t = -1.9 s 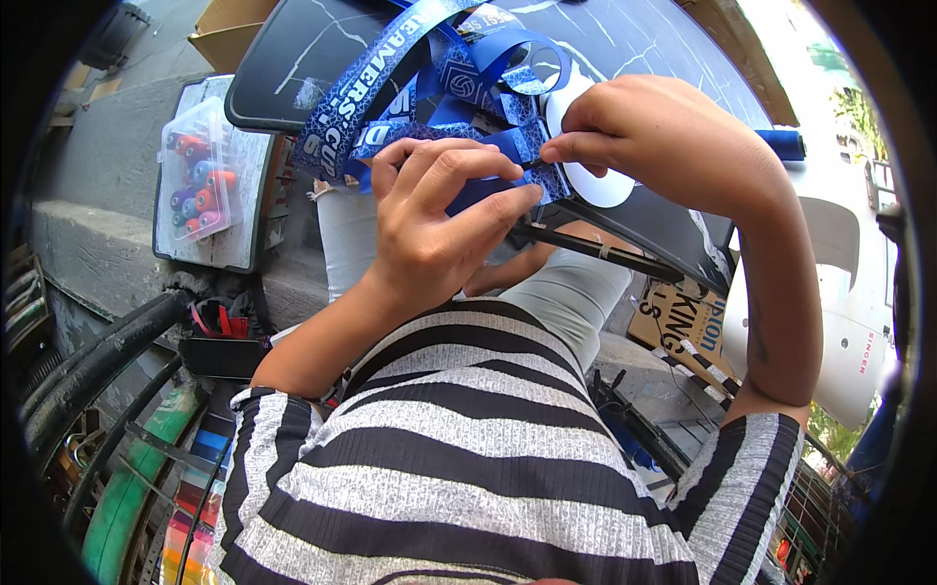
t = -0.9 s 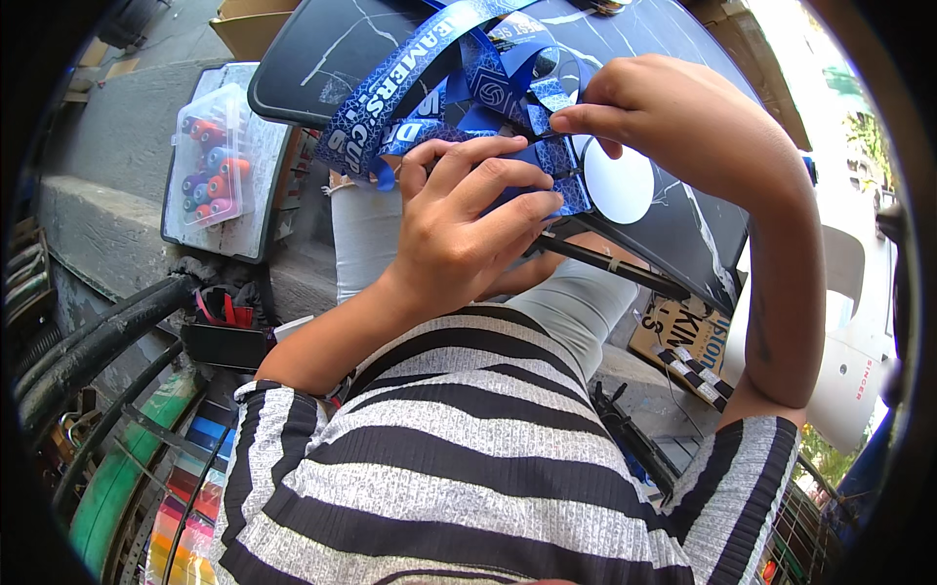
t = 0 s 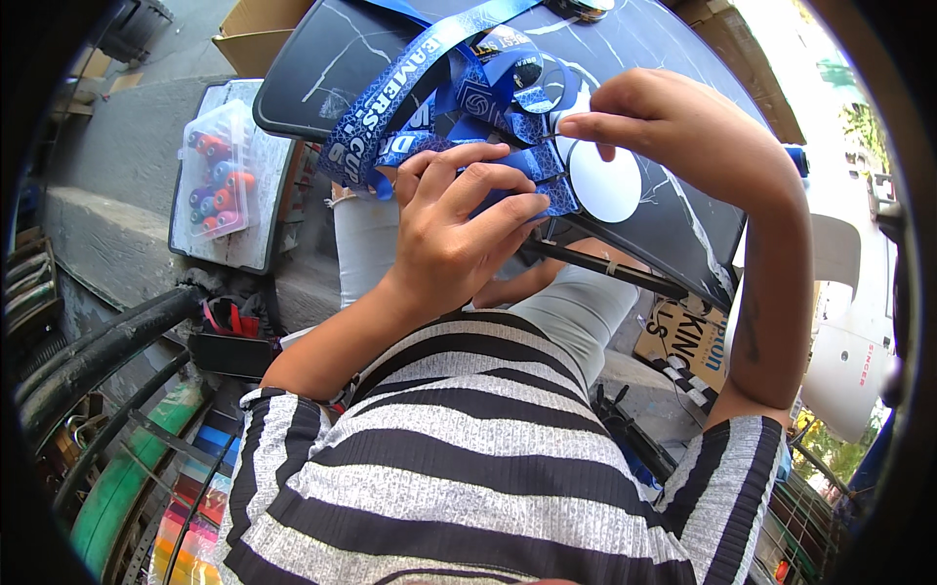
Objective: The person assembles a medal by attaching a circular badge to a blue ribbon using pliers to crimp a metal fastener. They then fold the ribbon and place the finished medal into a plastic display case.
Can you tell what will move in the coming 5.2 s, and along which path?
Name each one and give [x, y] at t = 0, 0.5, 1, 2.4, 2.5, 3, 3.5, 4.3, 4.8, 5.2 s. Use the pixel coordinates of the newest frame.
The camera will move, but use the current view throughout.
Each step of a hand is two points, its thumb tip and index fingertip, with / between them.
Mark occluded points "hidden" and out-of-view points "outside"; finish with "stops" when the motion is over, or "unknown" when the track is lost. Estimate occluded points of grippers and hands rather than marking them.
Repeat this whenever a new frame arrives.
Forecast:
red and blue thread snips: [556, 135] [614, 113] [768, 1] [636, 50] [589, 88] [590, 91] [642, 106] [566, 131] [565, 131] [579, 126]
round medal with blue ribbon: [603, 181] [601, 165] [676, 35] outside stops
round medal with blue ribbon: hidden [590, 135] [590, 135] [590, 135] [590, 135] [591, 168] [592, 174] [588, 173] [588, 172] [595, 169]
left hand: [527, 223]/[542, 204] [518, 222]/[542, 174] [507, 245]/[507, 145] [500, 73]/[491, 44] [472, 51]/[466, 10] [442, 45]/outside [525, 175]/[543, 142] [531, 165]/[551, 112] [535, 163]/[551, 117] [546, 162]/[555, 119]
right hand: [565, 141]/[615, 146] [613, 196]/[605, 104] [714, 56]/outside [592, 68]/[604, 50] [561, 133]/[581, 98] [570, 163]/[579, 116] [608, 168]/[626, 143] [575, 122]/[584, 144] [576, 120]/[575, 136] [587, 122]/[588, 136]

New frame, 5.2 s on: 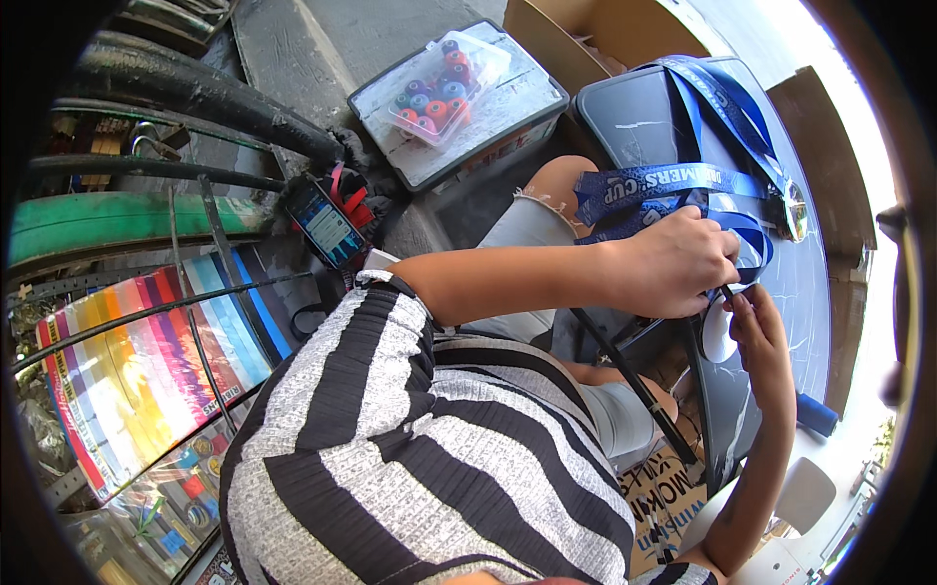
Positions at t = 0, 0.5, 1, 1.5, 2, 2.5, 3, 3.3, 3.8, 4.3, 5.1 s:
red and blue thread snips: [731, 297] [758, 303] [780, 310] [881, 261] [806, 229] [778, 234] [743, 250] [766, 291] [708, 464] [705, 475] [689, 489]
round medal with blue ribbon: [717, 331] [724, 326] [727, 338] [850, 245] [786, 209] [791, 209] [791, 209] [791, 209] [791, 209] hidden hidden
round Best Setter medal with blue ribbon: [752, 250] [752, 250] [752, 250] [752, 250] [752, 250] [750, 253] [724, 247] [736, 314] [735, 412] [703, 437] [706, 440]
left hand: [701, 303]/[725, 282] [701, 298]/[713, 271] [698, 325]/[710, 279] [715, 29]/[718, 6] [656, 63]/[675, 52] [703, 327]/[722, 278] [666, 347]/[673, 327] [687, 327]/[693, 288] [659, 442]/[712, 381] [657, 471]/[691, 423] [647, 480]/[690, 437]
right hand: [737, 298]/[730, 307] [717, 349]/[752, 313] [738, 349]/[759, 317] [865, 247]/[856, 220] [799, 227]/[809, 218] [757, 229]/[753, 230] [702, 288]/[715, 268] [708, 320]/[722, 296] [639, 459]/[673, 466] [690, 464]/[674, 454] [650, 479]/[659, 473]

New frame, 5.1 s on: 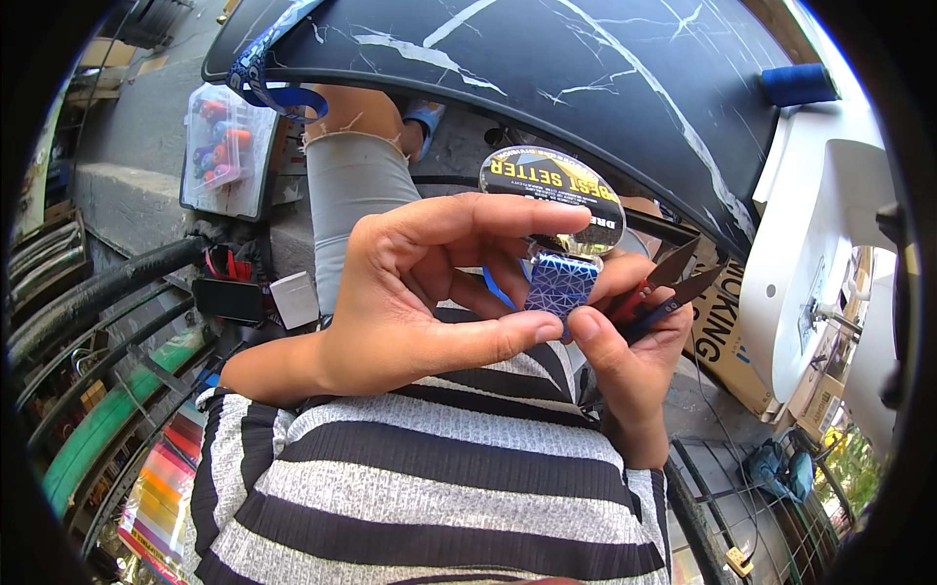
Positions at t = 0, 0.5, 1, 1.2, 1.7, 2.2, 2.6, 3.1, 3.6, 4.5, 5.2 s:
red and blue thread snips: [659, 292] [664, 291] [658, 288] [674, 296] [686, 304] [666, 323] [648, 345] [653, 321] [621, 284] [580, 313] [578, 297]
round Best Setter medal with blue ribbon: [553, 195] [554, 208] [552, 194] [558, 203] [566, 213] [560, 211] [565, 213] [554, 219] [539, 213] [511, 123] [533, 182]
left hand: [546, 327]/[570, 213] [542, 337]/[571, 224] [536, 344]/[561, 238] [534, 351]/[560, 242] [534, 362]/[562, 252] [533, 347]/[556, 242] [541, 349]/[550, 243] [548, 347]/[567, 241] [542, 331]/[553, 247] [494, 242]/[461, 148] [521, 328]/[514, 199]
right hand: [564, 318]/[578, 299] [582, 319]/[588, 295] [557, 331]/[575, 306] [570, 330]/[590, 304] [581, 329]/[597, 307] [551, 347]/[572, 321] [530, 347]/[556, 324] [549, 355]/[572, 323] [560, 323]/[572, 303] [512, 351]/[531, 337] [536, 305]/[563, 246]

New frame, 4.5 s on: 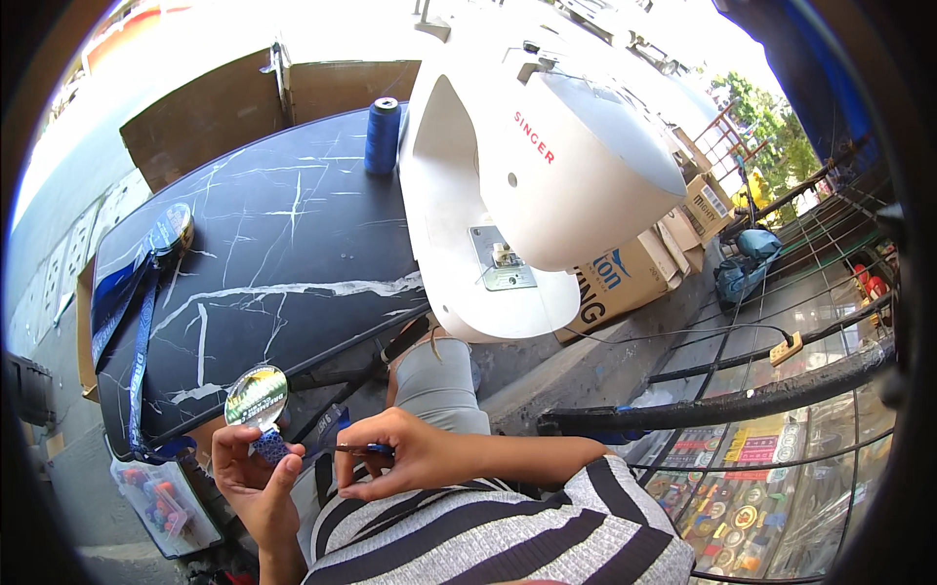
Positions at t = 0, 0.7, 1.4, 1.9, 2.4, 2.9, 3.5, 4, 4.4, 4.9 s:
red and blue thread snips: [366, 449] [346, 449] [346, 459] [344, 463] [344, 461] [348, 465] [372, 417] [401, 430] [400, 390] [326, 302]
round Best Setter medal with blue ribbon: [256, 396] [275, 422] [290, 421] [291, 421] [295, 419] [290, 417] [59, 392] [168, 224] stops
left hand: [294, 458]/[249, 429] [326, 486]/[273, 438] [327, 496]/[273, 438] [332, 499]/[278, 441] [334, 500]/[282, 444] [331, 497]/[278, 440] [72, 418]/[70, 397] [159, 217]/[159, 198] [149, 230]/[149, 209] [193, 380]/[203, 377]
right hand: [352, 498]/[354, 483] [357, 464]/[326, 429] [358, 480]/[324, 442] [352, 484]/[322, 444] [350, 484]/[320, 443] [354, 479]/[324, 439] [384, 427]/[358, 400] [403, 443]/[376, 411] [399, 400]/[382, 349] [361, 306]/[345, 276]

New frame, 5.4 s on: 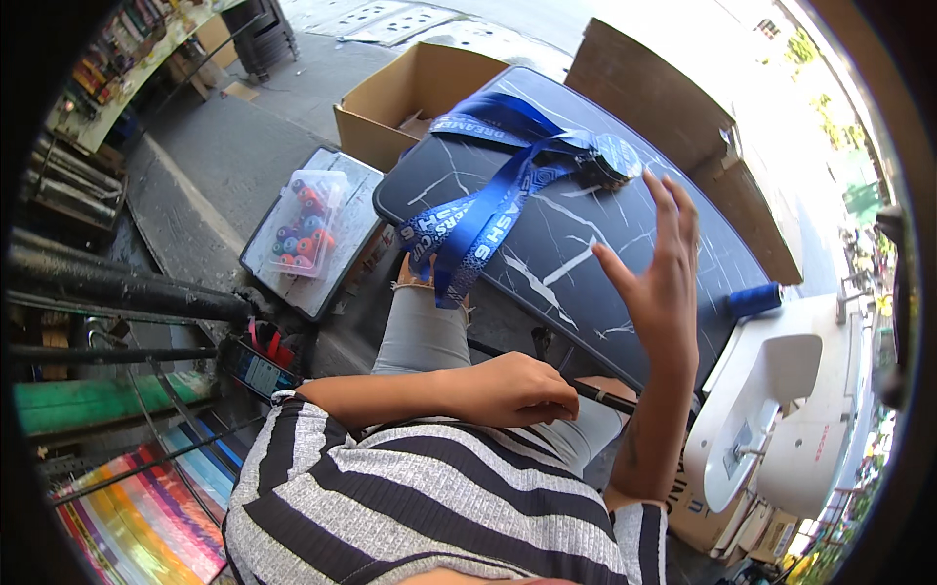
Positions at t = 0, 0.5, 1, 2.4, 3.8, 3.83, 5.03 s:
round Best Setter medal with blue ribbon: [613, 156] [603, 154] [593, 157] [604, 120] [612, 180] [604, 186] [483, 387]
left hand: [561, 423]/[568, 415] [530, 430]/[543, 422] [551, 432]/[565, 423] [571, 421]/[590, 401] [526, 360]/[572, 353] [551, 364]/[599, 339] [219, 221]/[278, 160]
right hand: [611, 249]/[653, 182] [605, 194]/[592, 136] [607, 187]/[594, 142] [620, 156]/[578, 100] [593, 244]/[592, 158] [589, 248]/[593, 161] [489, 384]/[496, 343]

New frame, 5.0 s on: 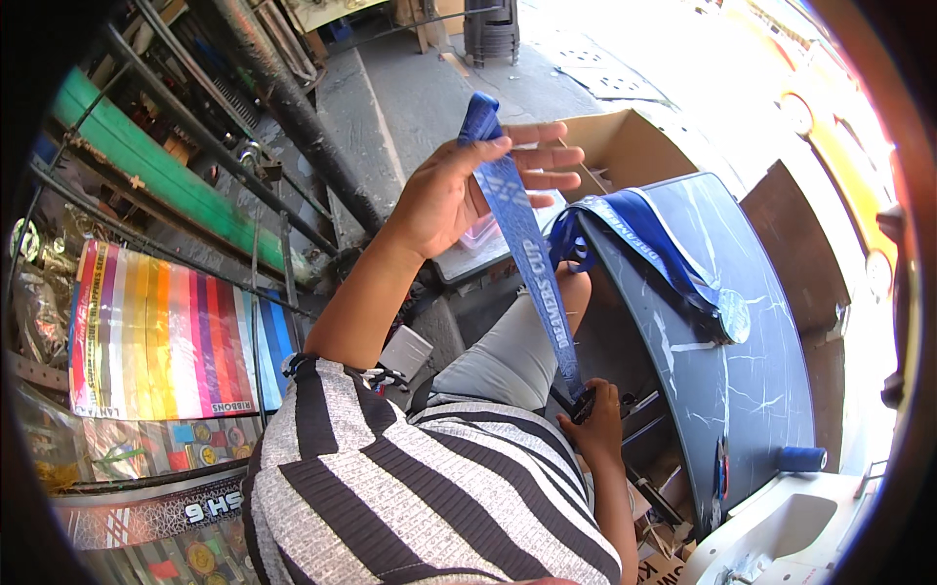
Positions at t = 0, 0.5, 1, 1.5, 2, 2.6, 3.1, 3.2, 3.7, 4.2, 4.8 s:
round medal with blue ribbon: [732, 314] [732, 314] [732, 314] [732, 314] [732, 314] [742, 310] [649, 431] [629, 447] [603, 432] [599, 431] [594, 435]
round Best Setter medal with blue ribbon: [583, 405] [598, 411] [578, 403] [621, 410] [605, 356] [589, 361] [599, 361] [592, 344] [613, 328] [631, 339] [632, 370]
left hand: [505, 138]/[557, 132] [665, 220]/[677, 218] [678, 274]/[651, 236] [672, 352]/[643, 331] [638, 342]/[615, 337] [619, 321]/[634, 348] [643, 336]/[660, 335] [638, 307]/[653, 312] [667, 286]/[680, 289] [635, 371]/[656, 338] [625, 409]/[642, 372]
right hand: [562, 419]/[590, 387] [555, 415]/[590, 389] [553, 400]/[583, 377] [544, 411]/[583, 381] [718, 335]/[744, 305] [716, 327]/[749, 281] [608, 428]/[668, 405] [586, 450]/[642, 429] [567, 437]/[597, 418] [560, 430]/[591, 412] [553, 431]/[581, 410]

